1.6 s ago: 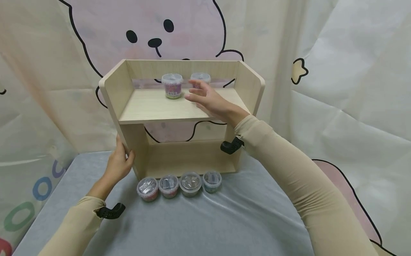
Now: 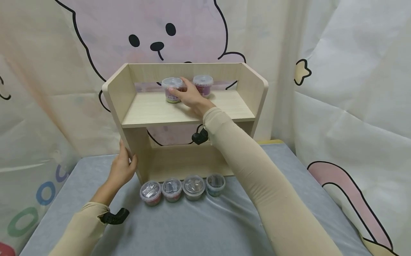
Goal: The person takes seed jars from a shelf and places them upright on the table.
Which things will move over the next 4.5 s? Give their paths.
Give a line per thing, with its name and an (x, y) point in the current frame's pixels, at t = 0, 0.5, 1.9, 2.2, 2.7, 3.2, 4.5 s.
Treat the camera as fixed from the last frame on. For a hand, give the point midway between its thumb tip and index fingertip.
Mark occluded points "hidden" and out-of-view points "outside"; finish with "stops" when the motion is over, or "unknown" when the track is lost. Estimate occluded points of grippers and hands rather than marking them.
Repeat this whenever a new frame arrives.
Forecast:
clear seed jar with purple label: (172, 90) (173, 92) (185, 112) (187, 123) (199, 135) (211, 141) (232, 159)
right hand: (176, 81) (176, 85) (192, 107) (194, 119) (205, 132) (218, 138) (238, 157)

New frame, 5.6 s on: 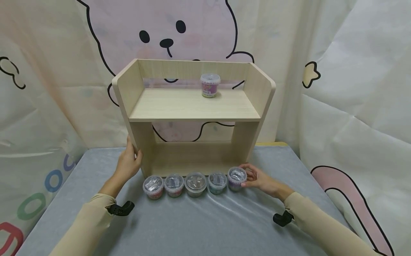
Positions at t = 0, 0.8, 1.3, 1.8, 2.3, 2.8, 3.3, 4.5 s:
right hand: (243, 178) (243, 179) (249, 167) (247, 157) (241, 144) (232, 120) (227, 93) (219, 75)

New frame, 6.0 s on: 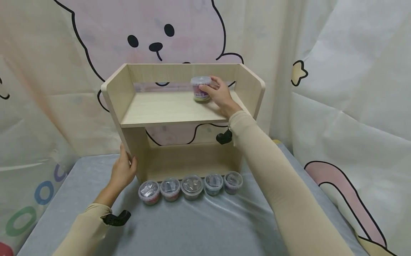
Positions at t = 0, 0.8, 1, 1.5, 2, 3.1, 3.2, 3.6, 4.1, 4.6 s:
clear seed jar with magenta label: (201, 89) (204, 92) (206, 92) (217, 98) (227, 114) (243, 148) (244, 150) (247, 156) (252, 167) (253, 174)
right hand: (207, 80) (211, 84) (213, 85) (225, 90) (235, 108) (250, 144) (252, 146) (255, 153) (260, 164) (261, 171)

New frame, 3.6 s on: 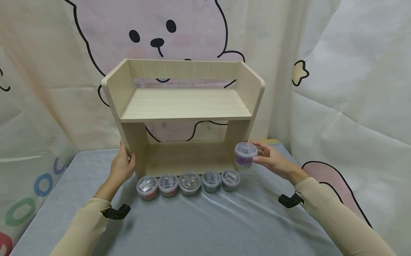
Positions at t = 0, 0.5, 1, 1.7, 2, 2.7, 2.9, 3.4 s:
clear seed jar with magenta label: (245, 155) (250, 166) (251, 173) (248, 177) stops
right hand: (253, 152) (258, 163) (259, 170) (257, 175) (258, 176) (259, 175) (261, 172) (265, 164)

